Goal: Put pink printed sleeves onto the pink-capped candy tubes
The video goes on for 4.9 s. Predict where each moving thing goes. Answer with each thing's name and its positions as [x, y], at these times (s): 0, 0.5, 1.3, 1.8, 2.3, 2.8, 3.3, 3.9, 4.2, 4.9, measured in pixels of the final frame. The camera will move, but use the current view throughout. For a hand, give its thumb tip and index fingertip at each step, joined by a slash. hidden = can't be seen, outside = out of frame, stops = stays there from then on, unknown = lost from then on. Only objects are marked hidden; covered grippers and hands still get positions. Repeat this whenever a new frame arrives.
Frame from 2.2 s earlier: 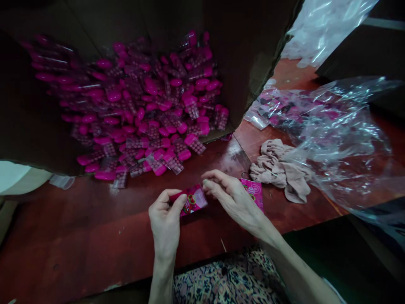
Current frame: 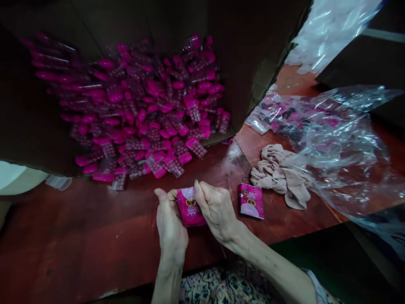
small stack of pink printed sleeves: [190, 207] [184, 207] [206, 215] [205, 218] stops
pink printed sleeve: hidden hidden [206, 202] [214, 197] [198, 210] [188, 196] [167, 195] [142, 178] [149, 172] [174, 171]
pink-capped candy tube: hidden hidden hidden hidden hidden hidden hidden [177, 149] [178, 163] [198, 177]
left hand: [160, 187]/[181, 196] [183, 202]/[187, 213] [202, 202]/[198, 193] [199, 200]/[207, 196] [201, 204]/[197, 203] [187, 184]/[187, 186] [160, 186]/[166, 191] [129, 168]/[136, 177] [135, 161]/[140, 168] [163, 159]/[163, 167]
right hand: [197, 181]/[197, 200] [190, 191]/[190, 210] [218, 192]/[214, 198] [230, 191]/[226, 199] [204, 212]/[202, 210] [201, 191]/[197, 204] [174, 189]/[177, 209] [175, 167]/[166, 155] [168, 170]/[173, 162] [191, 186]/[196, 163]

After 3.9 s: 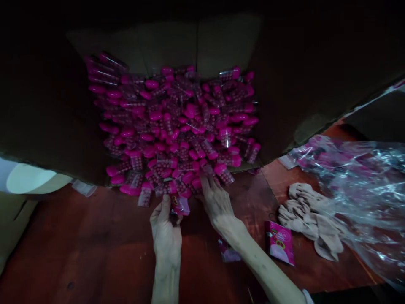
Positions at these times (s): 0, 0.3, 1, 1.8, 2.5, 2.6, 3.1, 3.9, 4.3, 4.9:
pink printed sleeve: [179, 205] [187, 202] [217, 208] [253, 209] [260, 211] [261, 211] [264, 213] [253, 205] [254, 215] [243, 210]
pink-capped candy tube: [208, 175] [218, 198] [245, 222] [270, 232] [269, 237] [272, 237] [281, 241] [278, 234] [281, 245] [270, 240]
left hand: [168, 194]/[171, 202] [175, 188]/[177, 194] [207, 193]/[204, 200] [268, 216]/[247, 200] [274, 223]/[268, 221] [276, 224]/[269, 221] [285, 229]/[276, 227] [270, 220]/[272, 215] [261, 220]/[275, 220] [245, 220]/[256, 211]
right hand: [203, 193]/[196, 178] [209, 204]/[211, 194] [239, 232]/[241, 204] [270, 244]/[263, 213] [265, 244]/[274, 204] [267, 243]/[278, 202] [274, 243]/[283, 199] [274, 243]/[257, 225] [284, 256]/[265, 250] [273, 248]/[254, 242]

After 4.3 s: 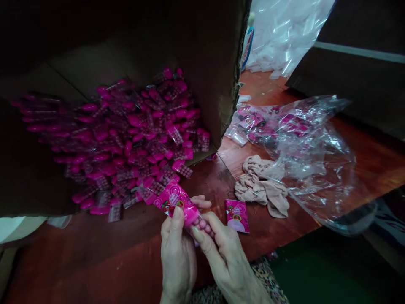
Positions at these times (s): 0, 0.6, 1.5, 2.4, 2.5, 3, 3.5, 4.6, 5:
pink printed sleeve: [177, 203] [169, 201] [176, 200] [169, 207] [170, 209] [171, 204] [177, 207] stops
pink-capped candy tube: [199, 221] [193, 220] [193, 219] [188, 221] [191, 222] [186, 221] [195, 228] [190, 230] [186, 224]
left hand: [180, 206]/[195, 201] [165, 210]/[185, 198] [175, 213]/[189, 203] [178, 221]/[180, 211] [178, 222]/[184, 212] [173, 215]/[181, 204] [182, 216]/[187, 205] [184, 218]/[195, 215] [174, 215]/[187, 207]
right hand: [199, 230]/[191, 230] [191, 226]/[184, 226] [193, 223]/[188, 232] [188, 224]/[188, 235] [189, 228]/[187, 236] [187, 224]/[182, 233] [193, 234]/[190, 209] [189, 235]/[181, 224] [186, 226]/[179, 221]

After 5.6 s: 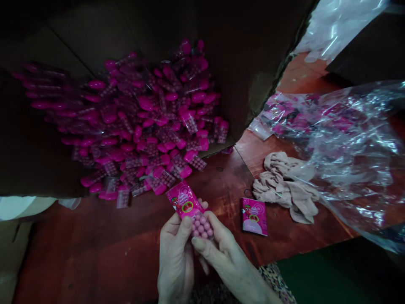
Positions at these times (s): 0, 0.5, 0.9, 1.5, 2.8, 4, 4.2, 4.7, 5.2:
pink printed sleeve: [185, 202] [184, 206] [185, 211] [187, 209] hidden hidden hidden hidden hidden
pink printed sleeve: hidden hidden hidden hidden [202, 224] [187, 239] [181, 240] [162, 230] [157, 228]
left hand: [189, 214]/[194, 206] [193, 214]/[198, 206] [195, 217]/[205, 211] [194, 215]/[205, 210] unknown
right hand: [196, 234]/[191, 221] [203, 238]/[197, 216] [202, 237]/[196, 218] [190, 228]/[196, 247] [203, 228]/[201, 229] [200, 239]/[197, 251] [192, 237]/[188, 242] [192, 185]/[178, 169] [186, 204]/[172, 193]

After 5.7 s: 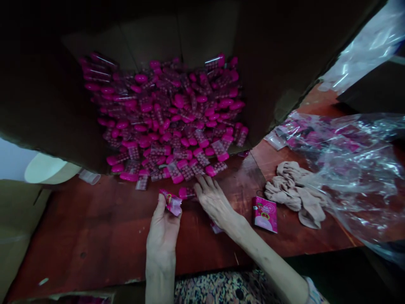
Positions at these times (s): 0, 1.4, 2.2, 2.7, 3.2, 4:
pink printed sleeve: [171, 203] [182, 195] [193, 192] [192, 194] [197, 194] [197, 192]
pink-capped candy tube: [189, 193] [202, 212] [204, 213] [206, 214] [206, 216] [205, 211]
left hand: [164, 197]/[164, 195] [187, 193]/[186, 195] [200, 196]/[202, 197] [202, 200]/[206, 200] [206, 203]/[209, 202] [202, 204]/[207, 207]
right hand: [200, 191]/[195, 189] [209, 212]/[206, 226] [209, 210]/[208, 223] [213, 210]/[209, 222] [212, 212]/[205, 220] [204, 218]/[202, 222]

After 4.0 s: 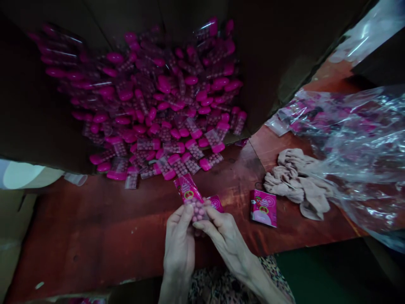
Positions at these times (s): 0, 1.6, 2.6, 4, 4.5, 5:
pink printed sleeve: hidden [213, 211] [212, 205] [190, 211] [172, 198] [173, 196]
pink-capped candy tube: [211, 161] [211, 161] [211, 161] [211, 161] [211, 168] [207, 199]
right hand: [196, 219]/[194, 224] [293, 174]/[295, 176] [214, 213]/[213, 219] [200, 205]/[191, 201] [214, 173]/[207, 172] [201, 197]/[206, 189]

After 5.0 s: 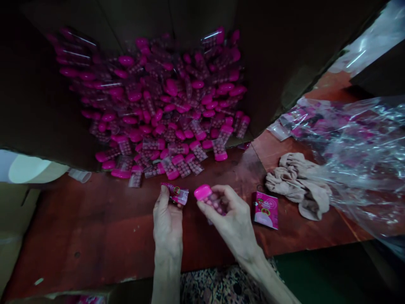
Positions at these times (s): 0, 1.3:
pink printed sleeve: [176, 195] [188, 186]
left hand: [165, 185]/[168, 187] [197, 187]/[190, 183]

